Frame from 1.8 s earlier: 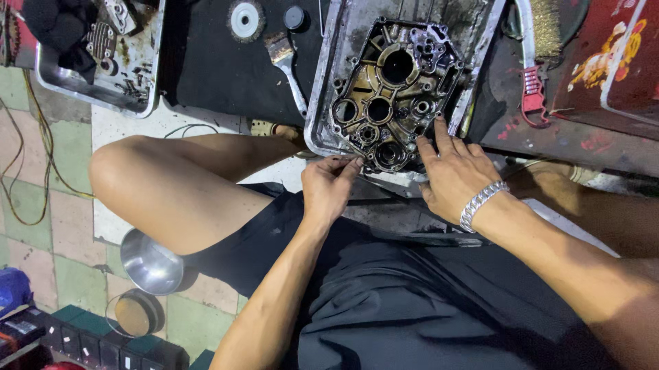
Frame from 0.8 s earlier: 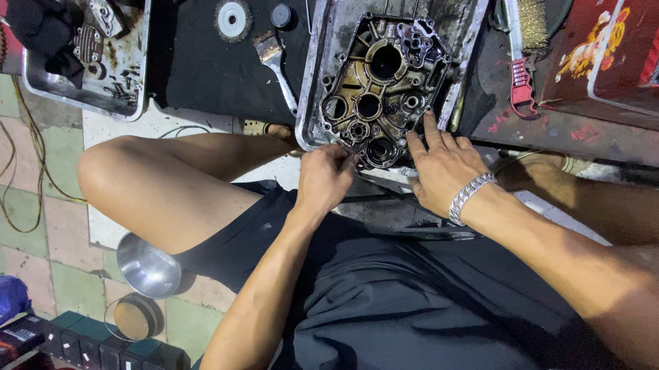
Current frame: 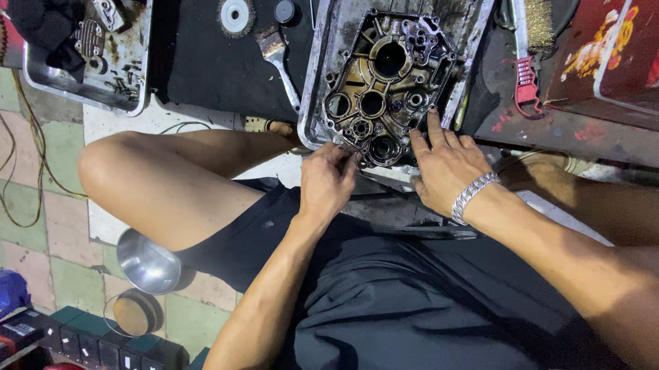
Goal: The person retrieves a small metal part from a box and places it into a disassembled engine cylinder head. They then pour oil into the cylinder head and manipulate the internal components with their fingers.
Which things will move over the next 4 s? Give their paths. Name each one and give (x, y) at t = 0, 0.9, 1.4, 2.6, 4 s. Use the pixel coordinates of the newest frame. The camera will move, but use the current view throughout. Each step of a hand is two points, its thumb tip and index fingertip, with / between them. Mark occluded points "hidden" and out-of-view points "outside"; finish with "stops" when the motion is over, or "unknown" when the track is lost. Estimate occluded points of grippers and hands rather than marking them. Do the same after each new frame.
small thin metal blade: (351, 152) (352, 153) (359, 155) (361, 159) (395, 119)
left hand: (357, 157)/(353, 152) (359, 158)/(355, 154) (359, 160)/(356, 156) (363, 162)/(359, 160) (354, 88)/(348, 77)
right hand: (420, 183)/(417, 128) (421, 184)/(420, 129) (421, 183)/(418, 129) (421, 183)/(419, 129) (403, 124)/(404, 122)

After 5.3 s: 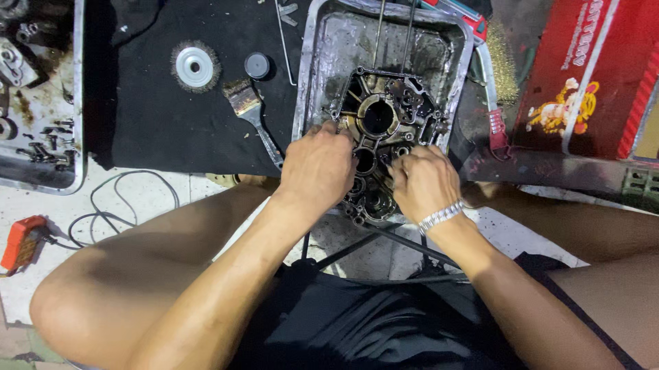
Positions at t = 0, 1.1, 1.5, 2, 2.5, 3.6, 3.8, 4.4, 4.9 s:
small thin metal blade: (389, 168) (394, 150) (426, 158) (415, 152) (419, 158) (424, 153) (423, 155) (439, 123) (442, 115)
left hand: (348, 162)/(342, 147) (342, 161)/(343, 151) (344, 163)/(345, 153) (343, 168)/(345, 156) (344, 168)/(348, 162) (348, 174)/(352, 169) (348, 174)/(350, 168) (352, 176)/(346, 165) (375, 175)/(367, 157)
right hand: (396, 173)/(397, 174) (399, 154)/(411, 149) (428, 161)/(438, 156) (419, 157)/(423, 153) (422, 161)/(430, 157) (425, 156)/(433, 154) (424, 161)/(434, 160) (446, 130)/(447, 124) (447, 122)/(449, 119)

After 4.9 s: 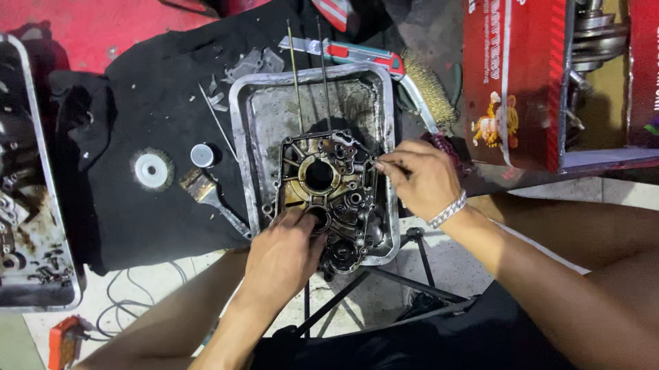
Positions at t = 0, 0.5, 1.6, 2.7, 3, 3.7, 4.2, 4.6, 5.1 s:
oily engine casing with two long studs: (325, 199) (325, 200) (323, 206) (314, 213) (316, 212) (319, 212) (326, 195) stops
black oil bottle with red and white label: hidden hidden hidden (452, 200) (437, 198) (441, 214) (433, 199) (445, 178) (443, 161)
small thin metal blade: (374, 161) (367, 177) (397, 101) hidden hidden hidden hidden hidden hidden
left hand: (322, 237)/(312, 221) (324, 241)/(314, 224) (318, 245)/(310, 235) (307, 242)/(299, 226) (301, 240)/(297, 226) (297, 232)/(287, 219) (288, 178)/(275, 171) (291, 179)/(285, 176) (285, 191)/(283, 179)
right hand: (379, 168)/(383, 162) (373, 178)/(376, 173) (413, 125)/(401, 107) (434, 213)/(437, 179) (422, 217)/(427, 174) (416, 214)/(430, 191) (431, 216)/(447, 163) (442, 198)/(475, 151) (438, 181)/(475, 128)

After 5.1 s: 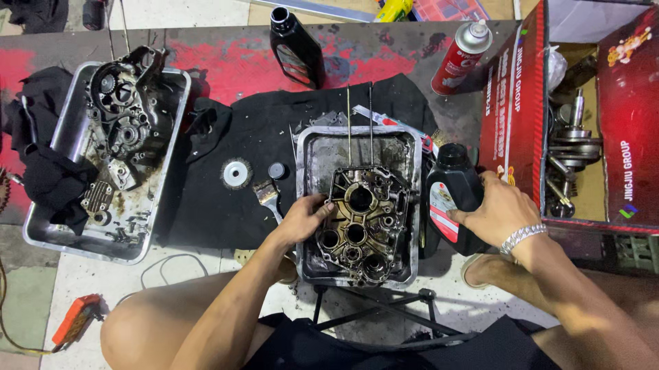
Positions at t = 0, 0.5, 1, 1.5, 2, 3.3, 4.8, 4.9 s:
oily engine casing with two long studs: (362, 221) (361, 181) (367, 186) (369, 186) (356, 199) stops
black oil bottle with red and white label: (457, 201) (453, 233) (436, 244) (436, 246) (449, 205) (475, 113) stops
left hand: (331, 206)/(329, 201) (328, 181)/(317, 157) (335, 186)/(324, 162) (336, 185)/(324, 161) (326, 188)/(317, 179) (322, 193)/(315, 183) stops
right hand: (452, 214)/(483, 183) (444, 240)/(459, 206) (420, 236)/(443, 216) (422, 242)/(444, 220) (447, 225)/(469, 190) (470, 132)/(507, 103) (433, 171)/(446, 167) (435, 175)/(450, 173)

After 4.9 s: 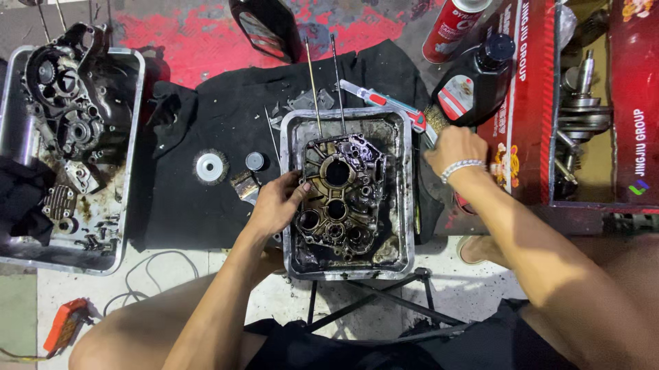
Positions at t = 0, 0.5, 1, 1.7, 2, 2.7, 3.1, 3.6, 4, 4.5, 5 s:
small thin metal blade: hidden (401, 156) (386, 165) (386, 166) (381, 170) (386, 161) (372, 165) (368, 170) (370, 164) stops
left hand: (307, 185)/(301, 173) (318, 187)/(307, 175) (319, 188)/(309, 173) stops
right hand: (428, 155)/(445, 152) (402, 162)/(399, 153) (391, 171)/(389, 162) (389, 170)/(390, 164) (385, 175)/(386, 169) (390, 164)/(392, 159) (378, 171)/(376, 163) (374, 181)/(375, 175) (374, 174)/(376, 172) (380, 178)/(383, 176) (378, 171)/(379, 168)

